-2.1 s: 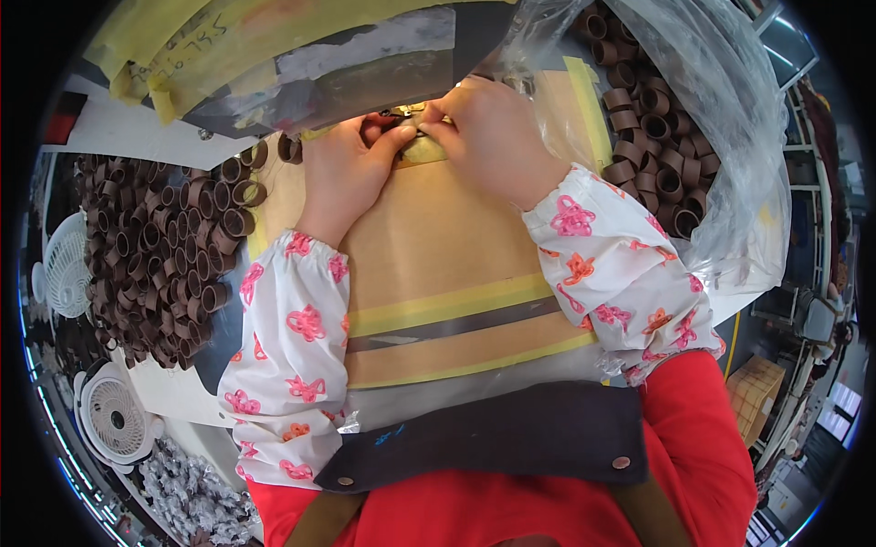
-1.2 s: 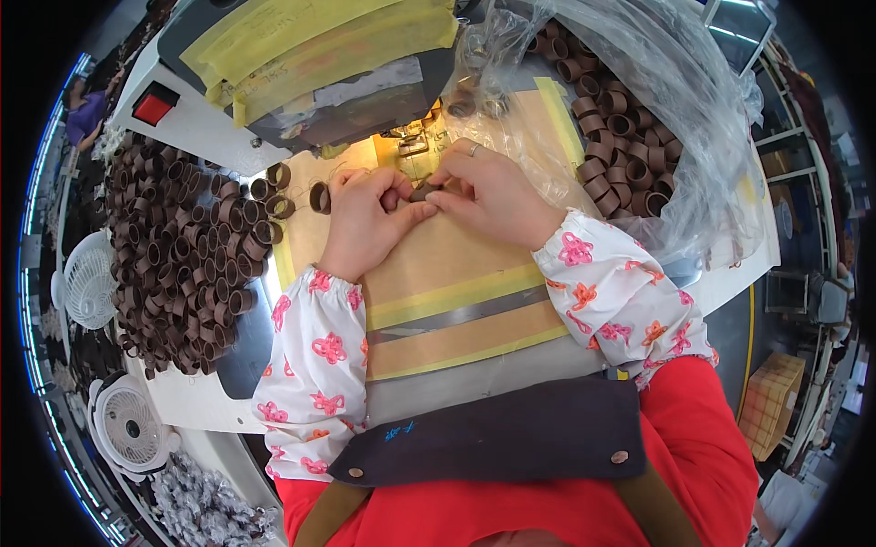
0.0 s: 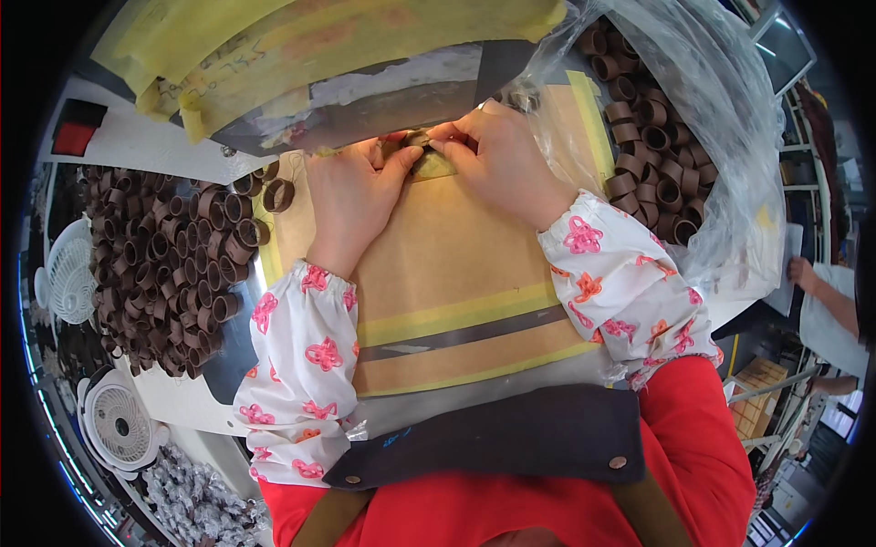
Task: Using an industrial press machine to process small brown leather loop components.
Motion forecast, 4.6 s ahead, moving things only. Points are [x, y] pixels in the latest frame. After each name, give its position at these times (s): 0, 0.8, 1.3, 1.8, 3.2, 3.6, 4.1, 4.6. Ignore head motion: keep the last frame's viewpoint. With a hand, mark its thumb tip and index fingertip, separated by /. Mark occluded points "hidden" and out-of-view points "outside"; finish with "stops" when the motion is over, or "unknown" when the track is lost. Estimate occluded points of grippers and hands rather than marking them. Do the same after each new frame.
brown leather loop: [418, 141] [420, 136] [408, 138] [413, 133] [304, 165] stops
brown leather loop: hidden hidden hidden [483, 93] [443, 152] [421, 145] [420, 136] [425, 134]
left hand: [408, 151]/[391, 141] [409, 144]/[381, 165] [408, 145]/[390, 146] [406, 146]/[382, 163] [435, 174]/[422, 152] [418, 161]/[402, 146] [418, 143]/[399, 136] [420, 141]/[399, 140]
right hand: [448, 143]/[455, 139] [441, 139]/[445, 132] [436, 141]/[439, 136] [431, 145]/[437, 134] [447, 163]/[443, 136] [445, 155]/[448, 148] [444, 141]/[450, 136] [440, 138]/[448, 131]

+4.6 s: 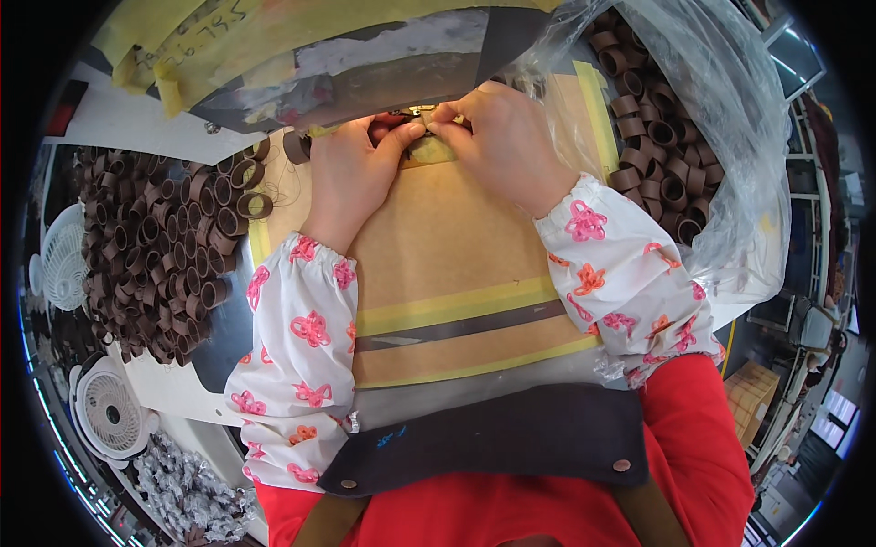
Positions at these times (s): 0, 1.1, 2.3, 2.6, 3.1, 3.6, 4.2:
brown leather loop: [297, 146] hidden [317, 147] hidden hidden hidden hidden
brown leather loop: [422, 120] [408, 130] [416, 140] [418, 125] [418, 121] stops
left hand: [416, 127]/[395, 126] [404, 148]/[383, 141] [410, 154]/[399, 137] [402, 134]/[386, 124] [407, 131]/[388, 123] [404, 131]/[390, 124] [411, 129]/[389, 136]
right hand: [437, 124]/[445, 117] [427, 151]/[436, 141] [437, 147]/[434, 137] [443, 130]/[449, 125] [435, 128]/[443, 118] stops

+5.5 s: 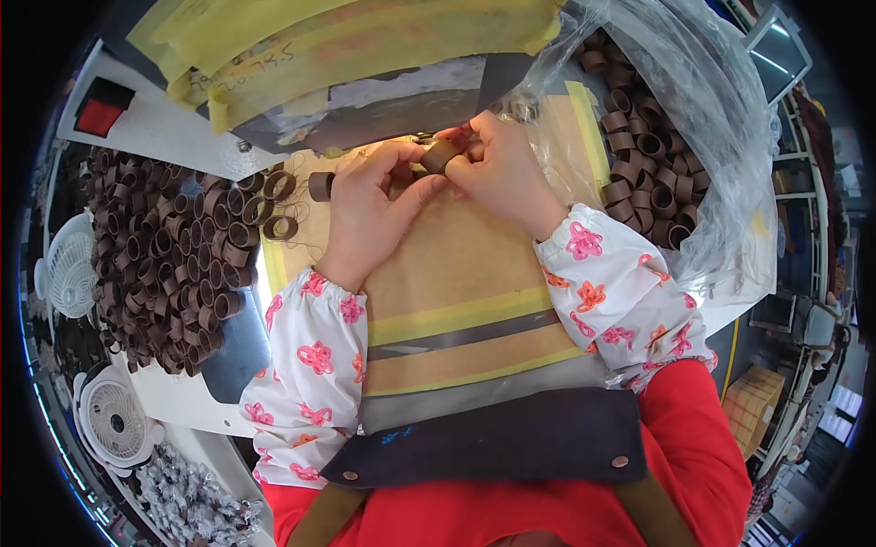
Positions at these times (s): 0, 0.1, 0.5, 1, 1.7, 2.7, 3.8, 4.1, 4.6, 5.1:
brown leather loop: [439, 156] [431, 158] [437, 167] [429, 160] [423, 148] [419, 142] [439, 170] [436, 164] [431, 153] [427, 147]
left hand: [437, 178]/[419, 165] [433, 179]/[416, 176] [420, 182]/[418, 158] [426, 179]/[413, 159] [421, 156]/[404, 147] [415, 150]/[396, 151] [450, 194]/[430, 189] [440, 177]/[444, 179] [422, 171]/[411, 151] [413, 153]/[396, 143]
right hand: [452, 157]/[448, 142] [452, 157]/[449, 144] [444, 186]/[441, 163] [452, 176]/[449, 161] [449, 147]/[456, 144] [437, 144]/[444, 139] [447, 169]/[443, 158] [439, 251]/[427, 242] [451, 164]/[454, 154] [450, 146]/[457, 142]

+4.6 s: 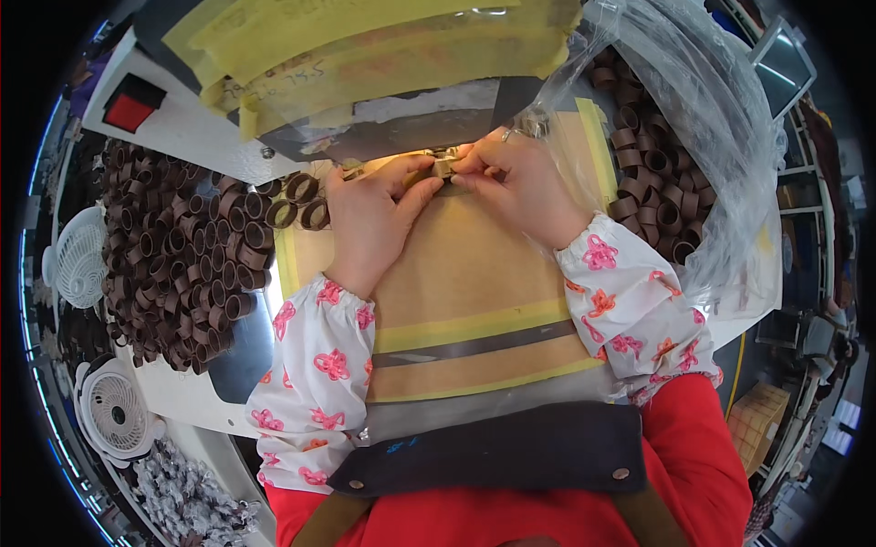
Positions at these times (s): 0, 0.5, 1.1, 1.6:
left hand: [435, 186]/[424, 166] [426, 167]/[409, 157] [423, 167]/[403, 164] [432, 166]/[414, 156]
right hand: [463, 180]/[466, 170] [461, 162]/[469, 158] stops

